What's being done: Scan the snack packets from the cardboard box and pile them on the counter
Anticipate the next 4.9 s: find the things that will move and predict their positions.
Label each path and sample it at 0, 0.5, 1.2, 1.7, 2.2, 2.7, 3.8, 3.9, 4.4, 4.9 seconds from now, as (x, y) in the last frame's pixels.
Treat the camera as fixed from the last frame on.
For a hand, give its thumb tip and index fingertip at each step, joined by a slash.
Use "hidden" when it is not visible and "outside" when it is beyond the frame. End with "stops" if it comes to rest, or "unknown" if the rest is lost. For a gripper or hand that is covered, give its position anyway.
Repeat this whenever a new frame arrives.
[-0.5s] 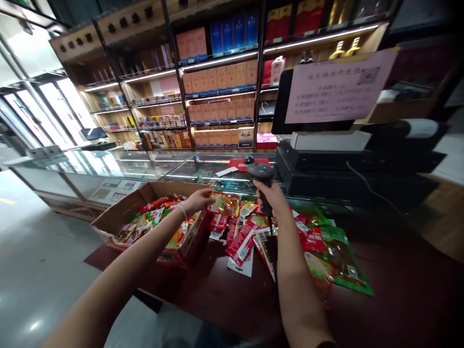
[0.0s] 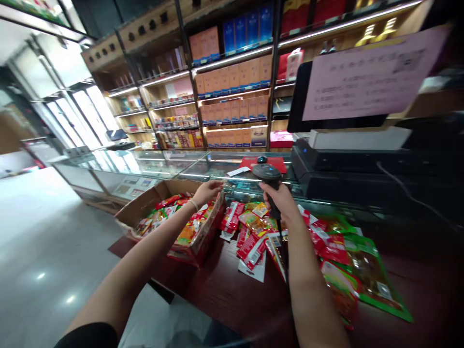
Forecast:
black barcode scanner: (267, 176) (213, 189) (192, 203) (198, 199) (206, 194) (218, 188) (261, 175) (251, 177) (197, 202) (196, 203)
white-edged packet of dark snacks: hidden hidden (173, 212) (171, 189) (175, 188) (181, 188) (256, 220) stops
left hand: (223, 190)/(224, 185) (172, 210)/(172, 203) (171, 215)/(169, 216) (153, 190)/(155, 191) (156, 191)/(157, 192) (162, 187)/(163, 188) (218, 185)/(220, 184) (202, 184)/(205, 182) (161, 211)/(162, 208) (178, 226)/(173, 218)
right hand: (259, 183)/(266, 188) (207, 199)/(214, 202) (188, 215)/(193, 212) (193, 209)/(198, 208) (200, 205)/(206, 199) (212, 197)/(218, 195) (254, 183)/(259, 186) (244, 186)/(249, 188) (191, 214)/(198, 214) (191, 215)/(197, 215)

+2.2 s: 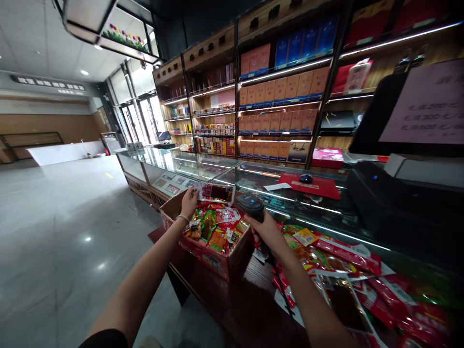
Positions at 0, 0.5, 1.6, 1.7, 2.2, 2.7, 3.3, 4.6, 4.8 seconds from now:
black barcode scanner: (252, 206) (267, 202) (325, 199) (311, 198) (242, 212) (240, 213) (261, 207) (300, 201) (360, 213)
white-edged packet of dark snacks: (217, 192) (224, 193) (301, 247) stops
large green snack packet: hidden hidden hidden (209, 224) (209, 224) (209, 219) (213, 207) (243, 198) (264, 200)
left hand: (199, 191)/(199, 192) (206, 189)/(206, 190) (260, 197)/(262, 197) (244, 194)/(246, 192) (200, 211)/(200, 209) (211, 229)/(208, 220) (218, 201)/(214, 196) (250, 186)/(255, 193) (269, 191)/(269, 187)
right hand: (245, 216)/(250, 211) (261, 211)/(265, 209) (316, 206)/(319, 211) (302, 206)/(305, 210) (236, 223)/(241, 225) (235, 224)/(239, 225) (254, 217)/(259, 221) (294, 212)/(299, 219) (351, 226)/(357, 238)

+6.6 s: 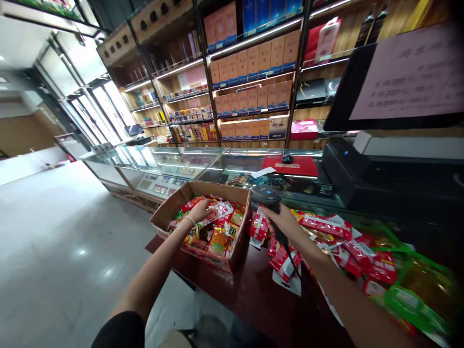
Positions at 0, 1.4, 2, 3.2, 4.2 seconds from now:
black barcode scanner: (266, 198) (256, 209) (281, 214) outside (248, 203)
white-edged packet of dark snacks: (215, 213) (223, 187) (233, 191) (389, 262) (389, 262)
long red snack packet: hidden hidden hidden (237, 215) (222, 214)
left hand: (214, 212)/(215, 204) (223, 191)/(225, 189) (234, 198)/(233, 195) (370, 243)/(379, 239) (219, 213)/(218, 211)
right hand: (261, 206)/(266, 210) (255, 220)/(256, 210) (280, 226)/(279, 217) outside (245, 212)/(250, 215)

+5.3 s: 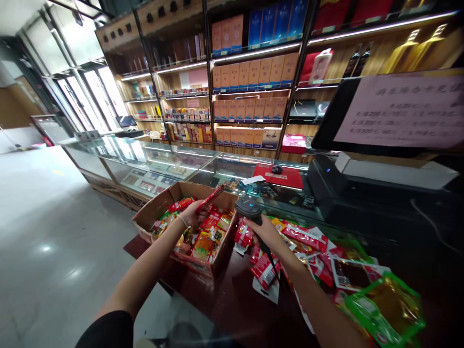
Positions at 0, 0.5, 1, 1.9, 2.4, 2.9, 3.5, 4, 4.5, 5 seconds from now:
black barcode scanner: (249, 209) (256, 210) (295, 220) (457, 298) (328, 240) (245, 219) (247, 220) (251, 217) (261, 221) (323, 233)
long red snack packet: (210, 199) (217, 197) (247, 204) (333, 250) (388, 279) stops
small yellow snack packet: hidden hidden hidden hidden hidden (224, 222) (224, 223) (219, 209) (223, 210) (278, 221)
left hand: (208, 206)/(208, 207) (214, 208)/(213, 206) (250, 209)/(252, 213) (350, 252)/(356, 245) (251, 218)/(254, 213) (209, 229)/(209, 225) (217, 233)/(219, 234) (214, 206)/(216, 208) (219, 208)/(220, 209) (275, 222)/(276, 220)
right hand: (245, 220)/(251, 222) (251, 223)/(253, 220) (290, 231)/(294, 232) (438, 304)/(442, 312) (318, 249)/(327, 264) (241, 230)/(246, 234) (242, 230)/(249, 235) (247, 228)/(253, 227) (259, 234)/(263, 233) (317, 241)/(323, 243)

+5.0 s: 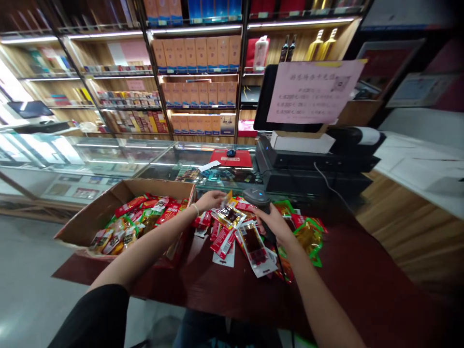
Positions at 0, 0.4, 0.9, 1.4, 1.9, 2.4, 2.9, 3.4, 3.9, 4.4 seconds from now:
black barcode scanner: (257, 200) (250, 198) (174, 189) (154, 187) (163, 185) (185, 187) (256, 188) (291, 199) (244, 187) (170, 191)
red snack packet with white label: hidden hidden (145, 203) (146, 203) (138, 187) (165, 188) (227, 194) (261, 203) (256, 203) (252, 203)
left hand: (226, 200)/(227, 199) (214, 194)/(217, 192) (138, 199)/(140, 195) (139, 210)/(139, 203) (140, 192)/(140, 194) (160, 196)/(160, 196) (220, 200)/(225, 200) (260, 213)/(258, 200) (208, 191)/(211, 186) (136, 202)/(140, 196)
right hand: (253, 208)/(259, 208) (245, 206)/(251, 209) (171, 200)/(179, 203) (151, 198)/(159, 198) (158, 193)/(166, 190) (182, 199)/(187, 195) (252, 197)/(256, 198) (287, 207)/(292, 211) (239, 197)/(244, 203) (166, 201)/(175, 204)

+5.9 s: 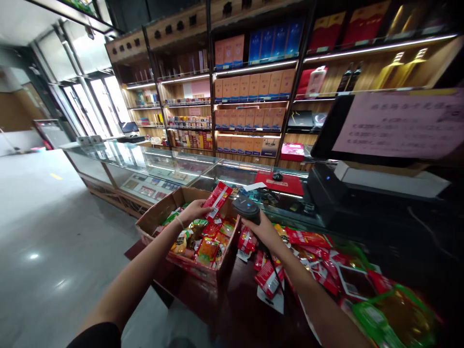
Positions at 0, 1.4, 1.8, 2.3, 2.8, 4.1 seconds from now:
black barcode scanner: (246, 209) outside (462, 308) (312, 234) (222, 216) (216, 215)
red snack packet with white label: (218, 198) (354, 255) (355, 263) stops
small orange-brown snack packet: hidden hidden hidden hidden (178, 242) (189, 232)
left hand: (215, 209)/(214, 209) (357, 264)/(357, 264) (361, 275)/(368, 269) (254, 226)/(257, 218) (179, 229)/(182, 225) (187, 228)/(188, 229)
right hand: (243, 219)/(247, 212) (458, 318)/(454, 327) (442, 313)/(446, 329) (303, 245)/(309, 256) (217, 226)/(223, 229) (213, 224)/(220, 227)

